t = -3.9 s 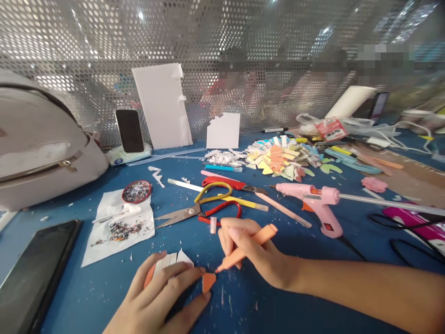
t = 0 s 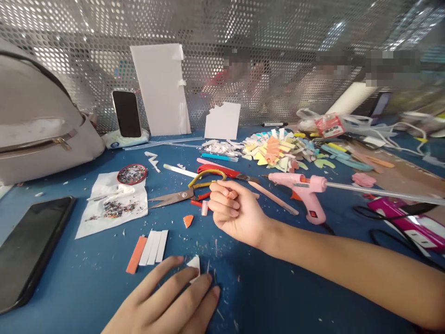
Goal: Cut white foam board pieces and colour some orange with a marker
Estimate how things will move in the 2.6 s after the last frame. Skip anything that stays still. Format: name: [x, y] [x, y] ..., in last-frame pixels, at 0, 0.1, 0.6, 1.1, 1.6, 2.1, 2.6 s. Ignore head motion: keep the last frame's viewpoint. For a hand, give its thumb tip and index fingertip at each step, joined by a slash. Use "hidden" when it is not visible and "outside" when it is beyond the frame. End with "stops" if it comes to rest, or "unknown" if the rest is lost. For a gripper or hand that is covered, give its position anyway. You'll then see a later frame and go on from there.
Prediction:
orange marker: [231, 195] [232, 196] [246, 198] [257, 191] [256, 190] [254, 192] [252, 206]
white foam triangle: [195, 263] [196, 267] [199, 279] [205, 269] [210, 259] [205, 260] [206, 266]
white foam triangle: hidden hidden [195, 283] [195, 283] [196, 259] [199, 271] [196, 272]
left hand: [205, 324]/[224, 295] [216, 333]/[238, 298] outside [203, 292]/[219, 255] [197, 259]/[200, 225] [197, 268]/[211, 232] [183, 266]/[211, 236]
right hand: [217, 182]/[235, 196] [218, 184]/[236, 199] [230, 188]/[249, 200] [238, 178]/[261, 191] [239, 178]/[261, 190] [237, 178]/[259, 191] [222, 201]/[244, 218]

